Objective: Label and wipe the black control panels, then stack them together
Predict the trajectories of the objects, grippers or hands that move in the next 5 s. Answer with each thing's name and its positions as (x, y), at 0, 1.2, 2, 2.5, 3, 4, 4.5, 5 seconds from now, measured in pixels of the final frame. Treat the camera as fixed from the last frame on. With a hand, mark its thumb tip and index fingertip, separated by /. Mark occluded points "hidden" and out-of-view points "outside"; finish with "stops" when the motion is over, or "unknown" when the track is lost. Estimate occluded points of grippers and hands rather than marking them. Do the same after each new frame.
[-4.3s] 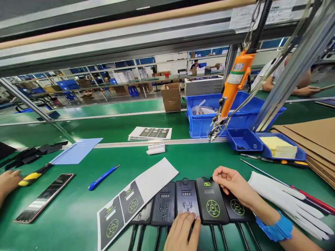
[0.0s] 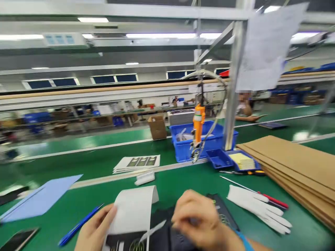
white label backing sheet: (131, 220) (115, 231) (115, 231) (115, 231) (115, 231) (168, 220) (139, 139) hidden
black and green label: (133, 242) (175, 222) (175, 223) (176, 224) (178, 227) stops
black and green label: hidden outside outside outside outside (159, 247) (183, 227) (203, 210)
left hand: (116, 204)/(118, 208) outside outside unknown
right hand: (173, 224)/(173, 225) (178, 201)/(183, 208) (179, 203)/(183, 210) (179, 205)/(183, 211) (182, 206)/(183, 199) (166, 222)/(151, 220) unknown

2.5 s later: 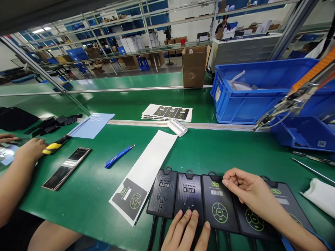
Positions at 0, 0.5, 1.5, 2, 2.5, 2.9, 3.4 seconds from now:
white label backing sheet: (144, 174) (144, 174) (228, 228) (173, 67) hidden hidden hidden
black and green label: (130, 197) (130, 197) outside outside outside (194, 201) (189, 201)
right hand: (223, 180)/(224, 185) (226, 181)/(226, 171) outside unknown

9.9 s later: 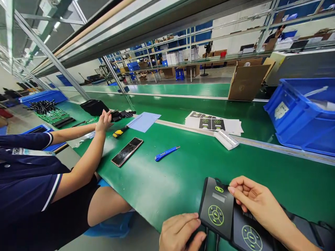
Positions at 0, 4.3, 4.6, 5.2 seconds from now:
white glove: hidden outside outside (233, 215)
left hand: (203, 233)/(202, 224) (199, 217)/(188, 189) (194, 218)/(191, 192) (190, 222)/(184, 190)
right hand: (227, 186)/(228, 191) outside outside/(263, 226) (218, 221)/(206, 190)

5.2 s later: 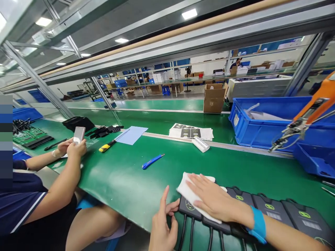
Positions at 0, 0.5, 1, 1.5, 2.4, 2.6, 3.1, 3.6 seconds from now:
black control panel: (188, 205) (188, 205) (188, 205) (188, 205) (188, 205) (188, 205) (235, 215) (259, 245)
black control panel: (215, 218) (215, 218) (215, 218) (215, 218) hidden hidden (253, 217) (264, 238)
black control panel: (239, 200) (239, 200) (239, 200) (239, 200) (226, 211) (251, 215) (254, 215) (260, 226)
black control panel: (272, 213) (272, 213) (272, 213) (287, 230) (253, 209) (257, 214) (262, 215) (264, 220)
black control panel: (311, 227) (311, 227) (311, 227) (319, 235) (266, 211) (269, 215) stops
white glove: (196, 194) (195, 220) outside outside stops
left hand: (172, 216)/(167, 189) (172, 215)/(163, 187) (202, 212)/(199, 187) outside/(292, 195) outside/(232, 178) outside/(237, 177) outside/(230, 174) outside/(248, 191)
right hand: (193, 208)/(184, 186) (203, 241)/(182, 215) outside outside/(329, 227) (264, 227)/(262, 197) (265, 229)/(265, 199) (258, 239)/(265, 201) outside/(266, 210)

